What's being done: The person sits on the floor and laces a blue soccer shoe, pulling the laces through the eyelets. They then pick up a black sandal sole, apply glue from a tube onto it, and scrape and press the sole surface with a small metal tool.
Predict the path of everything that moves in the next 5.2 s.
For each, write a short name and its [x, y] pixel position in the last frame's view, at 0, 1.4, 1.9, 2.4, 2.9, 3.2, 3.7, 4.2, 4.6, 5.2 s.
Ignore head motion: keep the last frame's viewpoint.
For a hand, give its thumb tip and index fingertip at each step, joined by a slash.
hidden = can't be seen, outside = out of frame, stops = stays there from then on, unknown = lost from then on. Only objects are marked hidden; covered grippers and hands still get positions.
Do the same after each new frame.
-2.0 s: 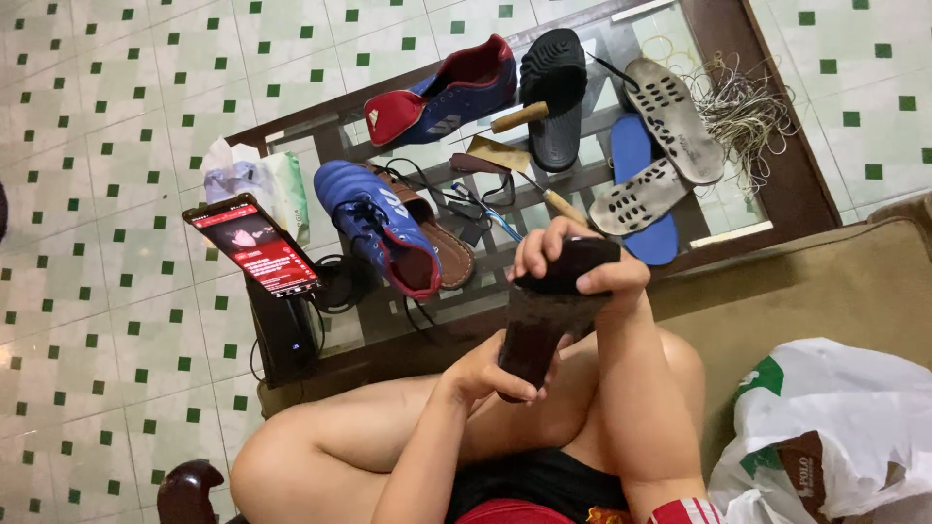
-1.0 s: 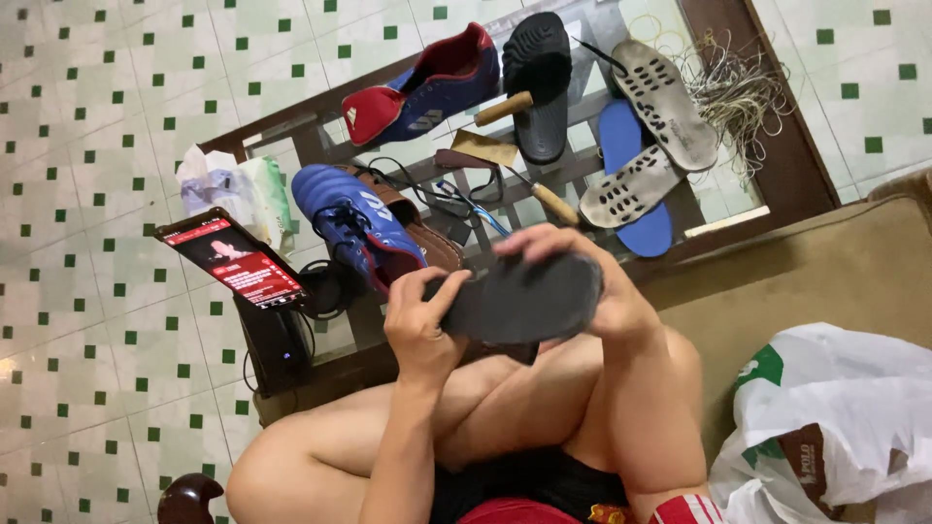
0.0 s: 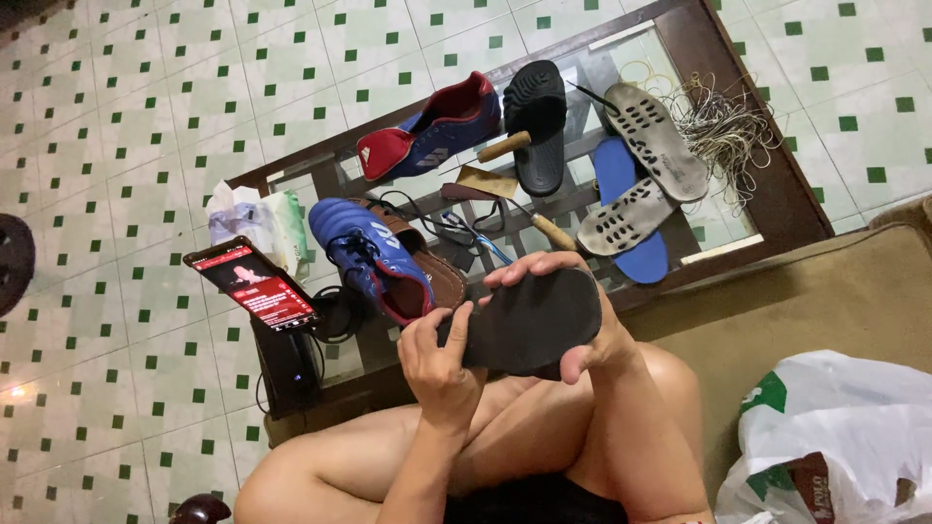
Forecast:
black sandal upper with camouflage strap: hidden [582, 308] [692, 277] [723, 275] [681, 277] [586, 286] [551, 296] [514, 252] [519, 267] [519, 267]
black sandal sole: [524, 323] [562, 279] [678, 249] [709, 246] [663, 252] [571, 276] hidden hidden hidden hidden
blue soccer shoe with laces: [371, 259] [371, 259] [401, 254] [404, 142] [346, 180] [354, 180] stops
white plastic bag with green logo: [830, 440] [830, 440] [830, 440] [830, 440] [830, 440] [830, 440] [830, 440] outside outside outside
left hand: [472, 338]/[467, 304] [452, 326]/[409, 307] [430, 301]/[397, 273] [432, 183]/[409, 174] [353, 183]/[350, 184] [440, 218]/[410, 202] [503, 325]/[489, 288] [516, 287]/[482, 238] [752, 503]/[779, 495] [779, 457]/[788, 456]
right hand: [579, 380]/[535, 266] [608, 282]/[600, 226] [750, 254]/[759, 209] [786, 252]/[798, 218] [722, 239]/[722, 196] [609, 236]/[600, 203] [608, 319]/[630, 293] outside/[891, 514] outside/[882, 509] outside

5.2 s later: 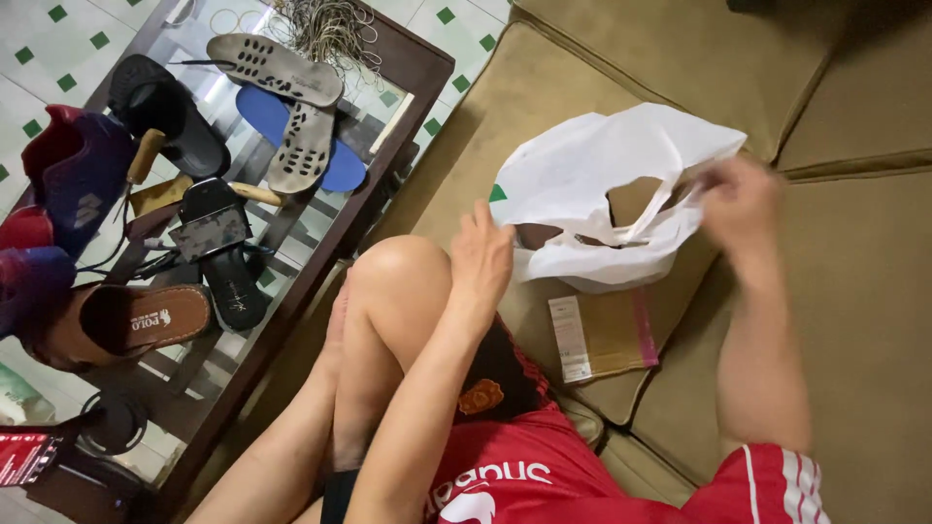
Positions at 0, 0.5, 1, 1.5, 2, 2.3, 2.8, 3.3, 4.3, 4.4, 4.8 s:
white plastic bag with green logo: [609, 201] [594, 226] [601, 217] [588, 219] [592, 223] [589, 201] [579, 207] [583, 205] [572, 219] [581, 219] [531, 240]
brown Polo slide sandal: [590, 226] [558, 233] [593, 225] [580, 251] [774, 244] [608, 274] [573, 288] stops
left hand: [500, 241]/[505, 235] [480, 241]/[496, 180] [480, 240]/[495, 204] [494, 256]/[491, 206] [515, 259]/[532, 229] [514, 213]/[516, 179] [530, 205]/[551, 132] [543, 197]/[573, 132] [550, 212]/[566, 177] [549, 211]/[566, 173] [525, 211]/[511, 139]
right hand: [708, 186]/[703, 168] [584, 266]/[577, 243] [617, 204]/[619, 197] [609, 239]/[604, 233] [691, 224]/[691, 217] [616, 258]/[625, 254] [580, 204]/[577, 164] [615, 197]/[609, 172] [589, 190]/[586, 174] [593, 189]/[587, 170] [594, 302]/[573, 274]

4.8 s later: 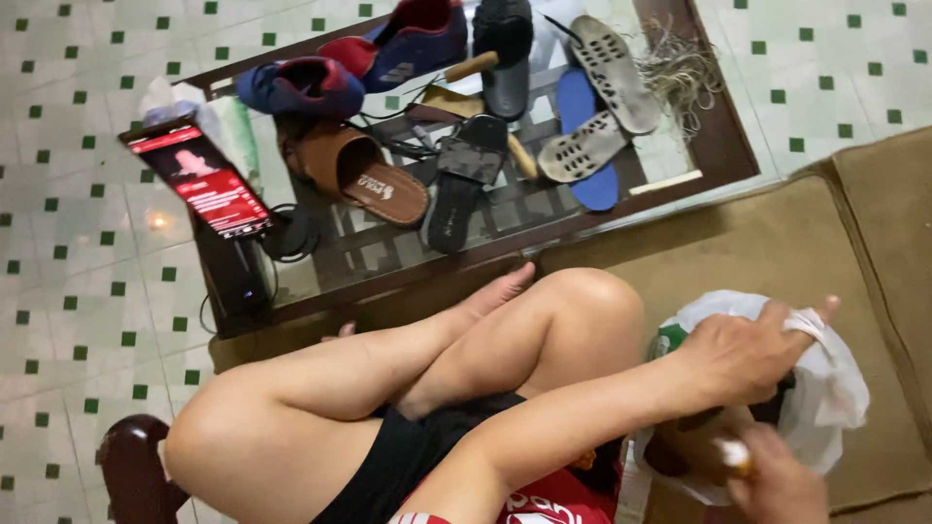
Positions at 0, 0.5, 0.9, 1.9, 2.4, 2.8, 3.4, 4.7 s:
black sandal upper with camouflage strap: [465, 182] [465, 182] [468, 168] [474, 169] [397, 177] [413, 204] [409, 206] [387, 166]
black sandal sole: hidden hidden hidden hidden [461, 176] [461, 176] [461, 176] [407, 198]
white plastic bag with green logo: [757, 386] [764, 380] [738, 356] stops
yellow and white glue tube: [738, 457] [787, 414] [750, 462] [550, 162] [564, 166] [535, 183] [519, 177] [483, 178]
left hand: [776, 360]/[839, 301] [749, 398]/[792, 376] [512, 230]/[476, 185] [468, 207]/[435, 164] [403, 210]/[359, 182] [398, 240]/[425, 216] [412, 239]/[419, 210] [401, 181]/[397, 175]
right hand: [725, 466]/[725, 426] [761, 434]/[768, 399] [718, 441]/[717, 419] [536, 131]/[544, 128] [556, 130]/[571, 120] [512, 160]/[532, 150] [504, 171]/[523, 159] [462, 149]/[468, 149]

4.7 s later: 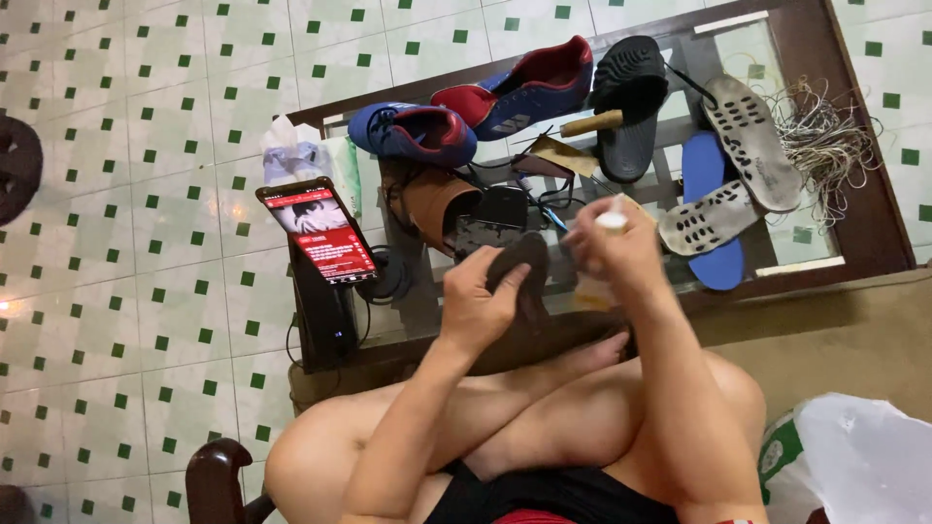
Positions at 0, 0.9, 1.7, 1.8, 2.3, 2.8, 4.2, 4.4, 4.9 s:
black sandal sole: [524, 279] [480, 286] [503, 297] [505, 296] [486, 291] [469, 299] [555, 242] [558, 235] [555, 228]
yellow and white glue tube: [601, 259] hidden [564, 165] stops
left hand: [524, 266]/[520, 258] [471, 261]/[467, 215] [506, 272]/[505, 250] [507, 270]/[507, 249] [484, 237]/[505, 242] [493, 239]/[494, 262] [533, 263]/[542, 247] [530, 270]/[540, 240] [534, 271]/[556, 241]
right hand: [580, 224]/[584, 222] [545, 222]/[549, 215] [524, 243]/[519, 245] [521, 244]/[519, 248] [539, 214]/[542, 220] [519, 234]/[507, 217] [580, 192]/[566, 190] [589, 191]/[575, 188] [586, 192]/[574, 186]

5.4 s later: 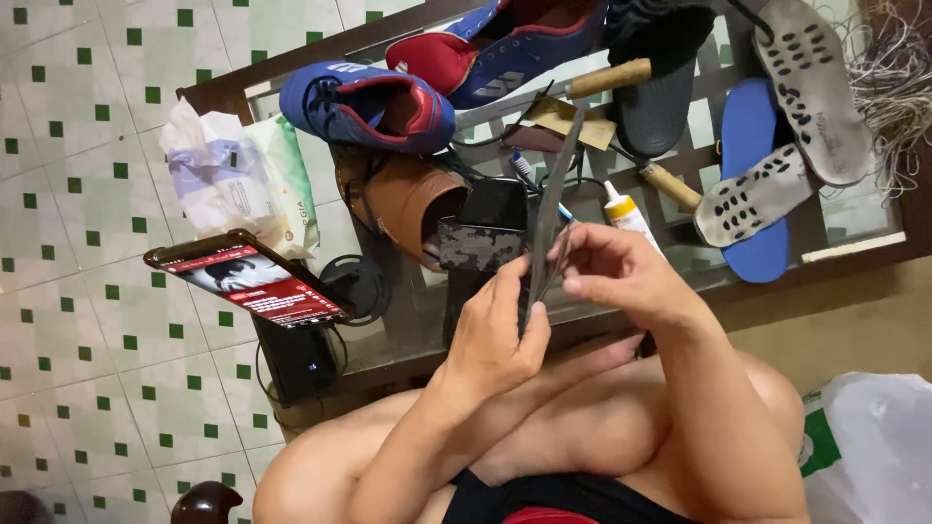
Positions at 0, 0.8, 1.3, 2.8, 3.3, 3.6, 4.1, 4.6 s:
black sandal upper with camouflage strap: [482, 247] [482, 247] [491, 247] outside [495, 448] [476, 332] [459, 290] [450, 302]
black sandal sole: [549, 226] [580, 233] [655, 212] [541, 274] stops
left hand: [538, 305]/[532, 254] [558, 310]/[550, 260] [528, 282]/[469, 225] outside [496, 499]/[529, 455] [470, 389]/[507, 350] [443, 318]/[490, 302] [389, 272]/[487, 264]
right hand: [571, 285]/[560, 259] [642, 190]/[619, 187] [669, 177]/[656, 168] [547, 488]/[497, 443] [531, 294]/[531, 309] [505, 243]/[496, 240] [589, 141]/[573, 145] [641, 168]/[650, 156]

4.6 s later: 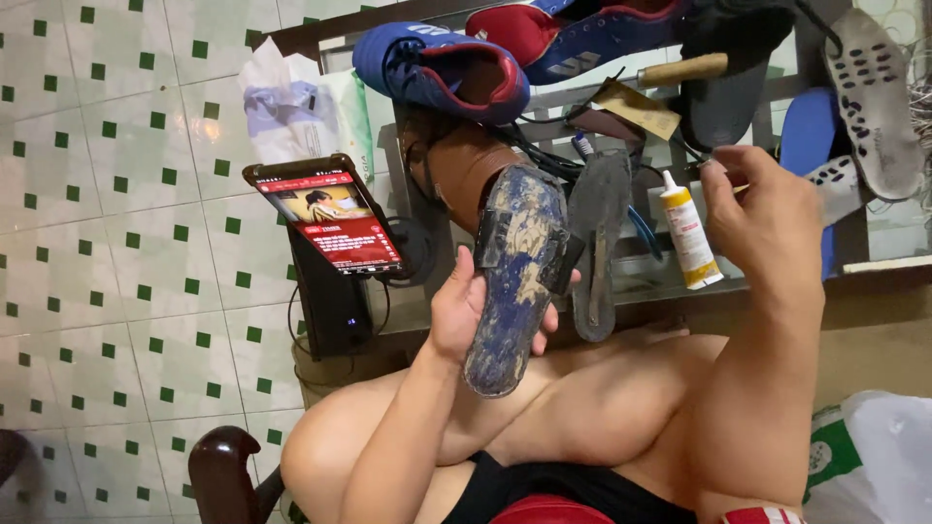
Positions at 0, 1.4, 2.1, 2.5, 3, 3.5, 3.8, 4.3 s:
black sandal upper with camouflage strap: [513, 277] [502, 234] [875, 176] [828, 181] [834, 175] stops
black sandal sole: [597, 243] [597, 243] [597, 243] [608, 246] [607, 246] [533, 297] [535, 286] [517, 292]
small metal tool with wooden handle: [720, 184] [720, 184] [720, 184] [720, 184] [705, 172] [722, 166] [711, 154] [572, 215]
left hand: [457, 241]/[553, 244] [512, 268]/[487, 222] [549, 278]/[543, 250] [595, 221]/[567, 174] [587, 217]/[573, 209] [499, 224]/[543, 226] [482, 219]/[560, 217] [482, 217]/[552, 214]
right hand: [713, 168]/[721, 158] [630, 168]/[636, 161] [920, 147]/outside [867, 167]/[901, 128] [713, 184]/[735, 169] [730, 193]/[736, 170] [727, 167]/[724, 149] [573, 224]/[568, 204]

